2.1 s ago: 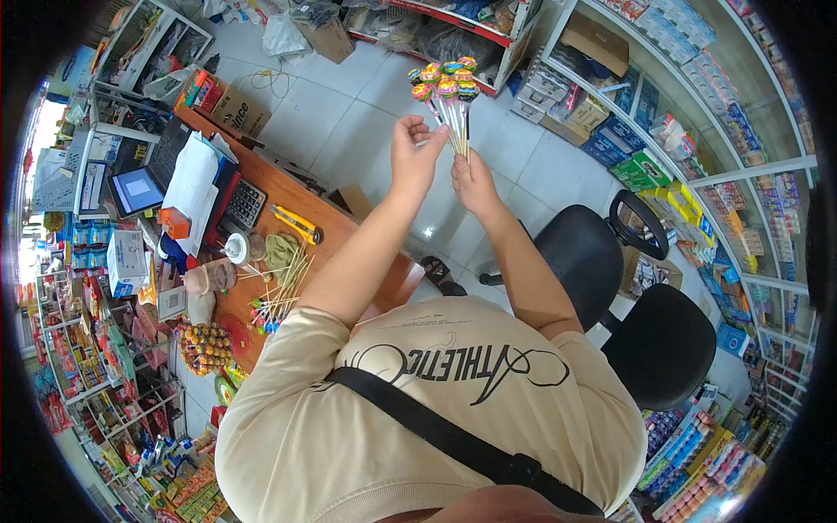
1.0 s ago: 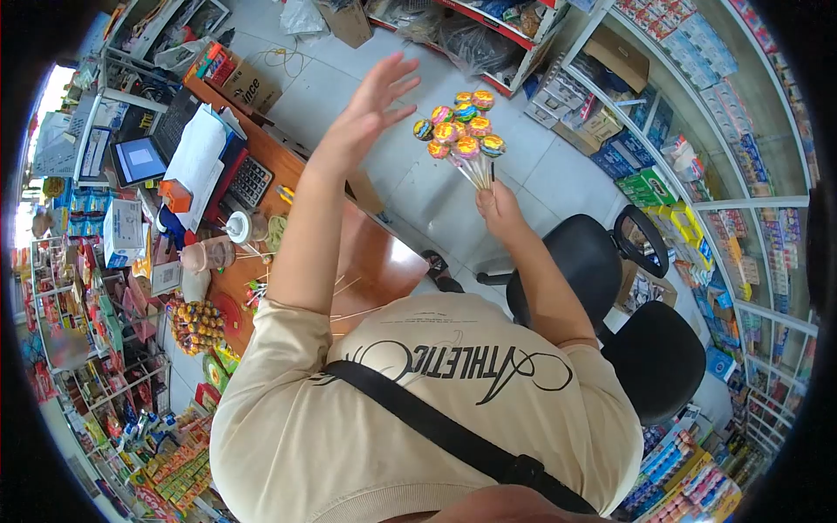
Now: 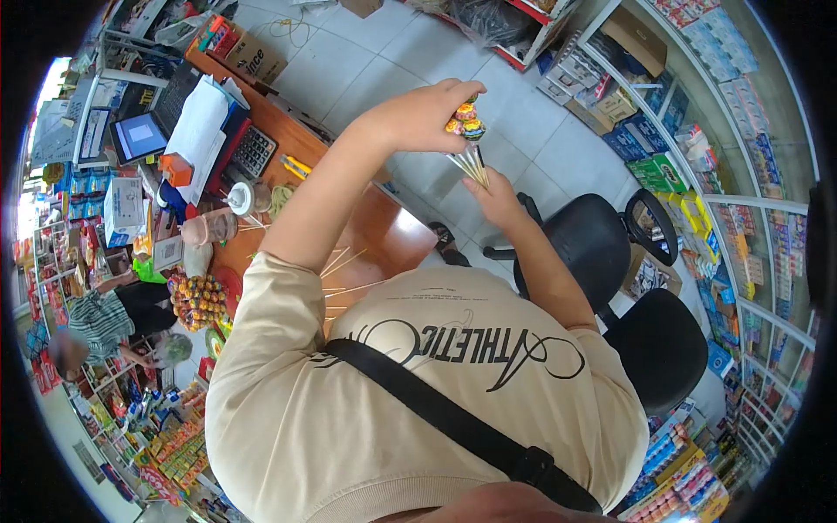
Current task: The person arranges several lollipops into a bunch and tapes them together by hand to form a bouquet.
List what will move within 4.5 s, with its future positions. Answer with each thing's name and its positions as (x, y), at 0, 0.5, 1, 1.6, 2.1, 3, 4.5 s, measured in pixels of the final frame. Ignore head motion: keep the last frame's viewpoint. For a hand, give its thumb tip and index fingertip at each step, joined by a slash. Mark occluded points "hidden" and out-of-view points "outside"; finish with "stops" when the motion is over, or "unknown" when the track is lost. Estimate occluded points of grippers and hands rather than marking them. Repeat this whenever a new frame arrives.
bunch of lollipops on sticks: (467, 135) (469, 111) (466, 105) (470, 112) (444, 128) (344, 151) (235, 241)
left hand: (463, 146)/(480, 88) (456, 113)/(447, 85) (453, 102)/(447, 79) (461, 124)/(468, 63) (405, 96)/(439, 77) (299, 174)/(281, 135) (279, 309)/(288, 309)
right hand: (463, 181)/(468, 180) (467, 165)/(466, 164) (466, 161)/(467, 162) (466, 168)/(465, 164) (453, 193)/(456, 197) (390, 208)/(401, 229) (267, 270)/(281, 275)

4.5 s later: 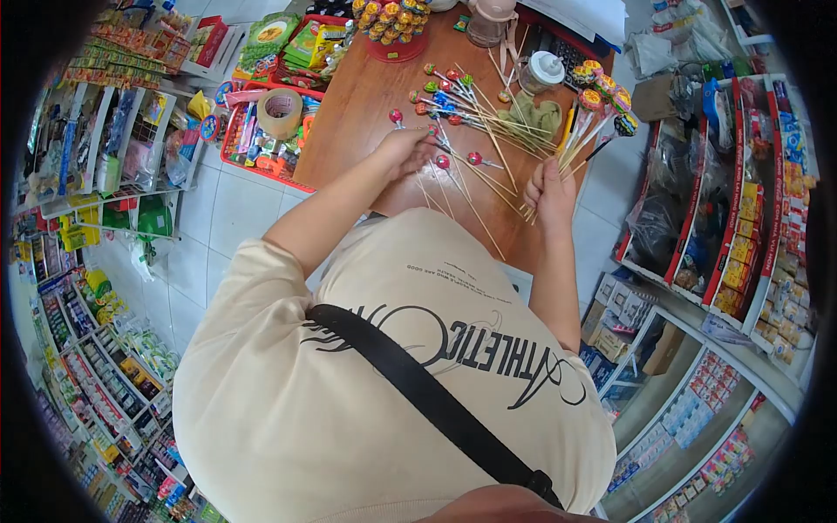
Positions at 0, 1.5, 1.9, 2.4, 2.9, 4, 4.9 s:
bunch of lollipops on sticks: (588, 120) (539, 122) (473, 157) (462, 138) (457, 123) (561, 138) (517, 134)
dark-wrapped lollipop on a stick: (435, 144) (427, 64) (474, 54) (469, 83) hidden hidden hidden
blue and yellow lollipop on a stick: hidden hidden hidden hidden hidden (423, 151) (457, 97)
left hand: (427, 130)/(432, 141) (424, 75)/(435, 52) (473, 68)/(488, 42) (481, 85)/(498, 80) (444, 43)/(481, 75) (427, 150)/(415, 143) (459, 100)/(450, 90)
right hand: (555, 158)/(547, 173) (515, 178)/(507, 173) (491, 193)/(494, 170) (478, 204)/(473, 180) (464, 198)/(484, 161) (533, 186)/(532, 180) (502, 187)/(498, 176)

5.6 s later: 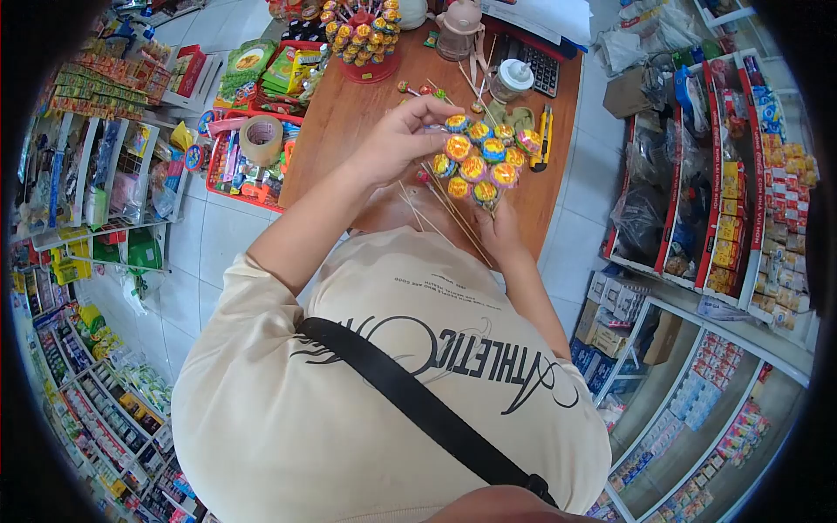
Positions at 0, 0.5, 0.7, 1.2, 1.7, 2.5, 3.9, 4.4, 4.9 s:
bunch of lollipops on sticks: (484, 162) (502, 157) (497, 138) (478, 130) (485, 131) (494, 138) (479, 155) (473, 188) (482, 108)
left hand: (448, 140)/(455, 114) (451, 141)/(455, 119) (446, 138)/(444, 118) (453, 143)/(441, 122) (476, 152)/(466, 117) (448, 130)/(467, 94) (443, 184)/(485, 75) (452, 251)/(512, 123) (497, 188)/(509, 164)
right hand: (474, 212)/(477, 190) (483, 199)/(480, 200) (477, 196)/(475, 189) (466, 197)/(465, 184) (469, 194)/(471, 174) (479, 196)/(473, 203) (469, 219)/(458, 205) (453, 222)/(449, 195) (466, 185)/(450, 176)

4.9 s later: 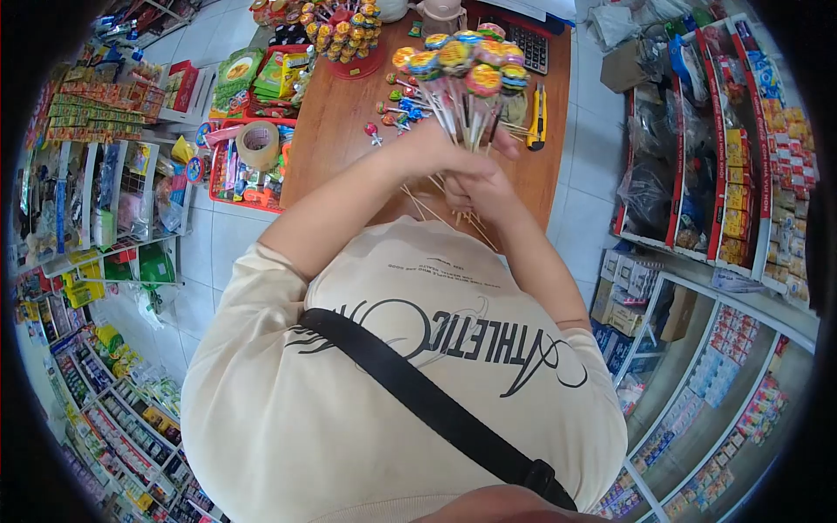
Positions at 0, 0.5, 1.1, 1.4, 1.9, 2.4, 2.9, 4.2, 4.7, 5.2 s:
bunch of lollipops on sticks: (463, 89) (429, 55) (427, 44) (430, 44) (465, 74) (462, 100) (454, 174) (458, 152) (461, 151) (455, 136)
left hand: (486, 167)/(497, 142) (474, 84)/(468, 96) (484, 81)/(470, 78) (489, 85)/(474, 86) (487, 112)/(494, 89) (422, 118)/(420, 100) (416, 173)/(417, 159) (459, 178)/(471, 157) (491, 170)/(508, 135) (478, 171)/(497, 137)
right hand: (455, 168)/(439, 161) (505, 127)/(464, 121) (479, 108)/(458, 118) (483, 103)/(462, 115) (458, 127)/(460, 100) (546, 130)/(536, 103) (514, 207)/(491, 179) (492, 168)/(492, 139) (485, 170)/(489, 135) (490, 164)/(506, 147)

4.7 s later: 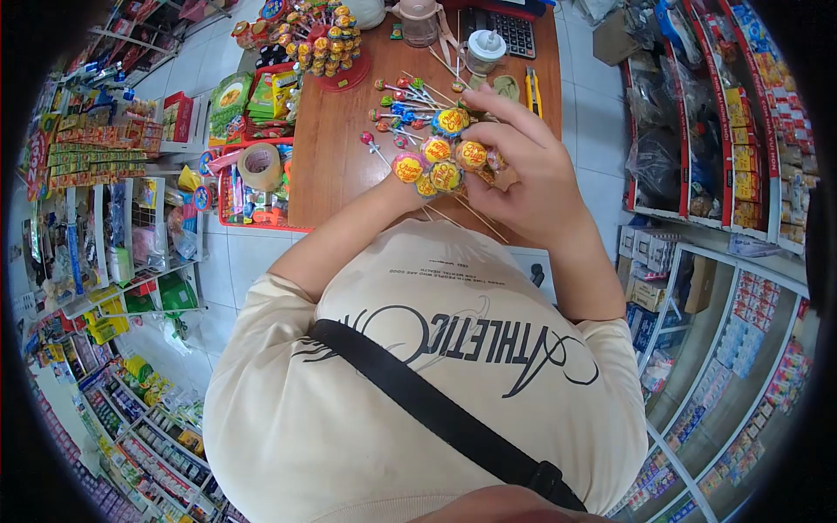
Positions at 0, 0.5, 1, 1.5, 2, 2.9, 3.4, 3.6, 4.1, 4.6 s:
bunch of lollipops on sticks: (447, 154) (439, 140) (425, 147) (429, 168) (440, 169) (431, 122) (447, 108) (450, 108) (457, 96) (460, 96)
left hand: (483, 167)/(495, 129) (471, 170)/(485, 133) (468, 170)/(477, 132) unknown
right hand: (472, 171)/(468, 136) (475, 164)/(485, 147) (447, 199)/(470, 161) (489, 161)/(471, 133) (489, 153)/(506, 126) (456, 172)/(473, 149) (457, 153)/(460, 125) (462, 144)/(464, 116) (449, 134)/(443, 109) (461, 119)/(457, 87)

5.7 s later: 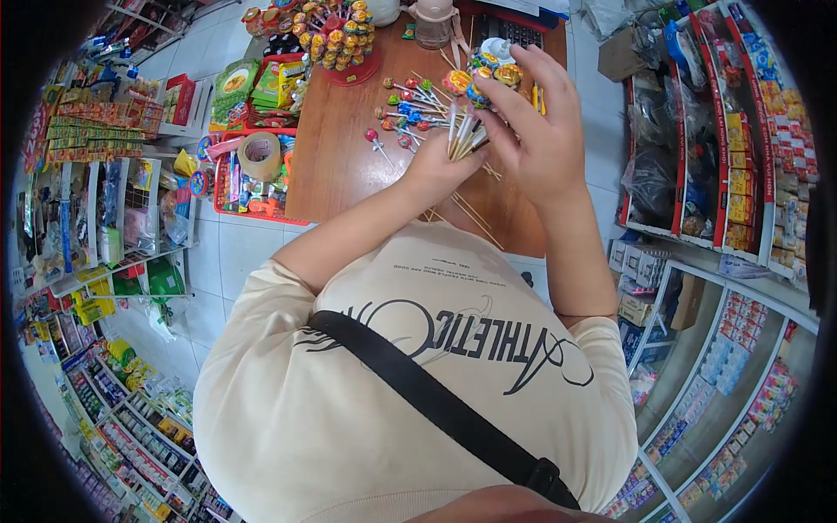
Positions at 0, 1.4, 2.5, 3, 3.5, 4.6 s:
bunch of lollipops on sticks: (473, 102) (416, 112) (450, 164) (430, 146) (434, 125) (471, 221)
left hand: (487, 156)/(490, 137) (455, 107)/(453, 95) (493, 155)/(502, 125) (488, 178)/(502, 134) (486, 195)/(506, 146) (467, 224)/(485, 202)
right hand: (489, 111)/(487, 79) (488, 95)/(482, 88) (506, 167)/(500, 130) (470, 205)/(463, 129) (470, 172)/(485, 156) (492, 220)/(478, 201)

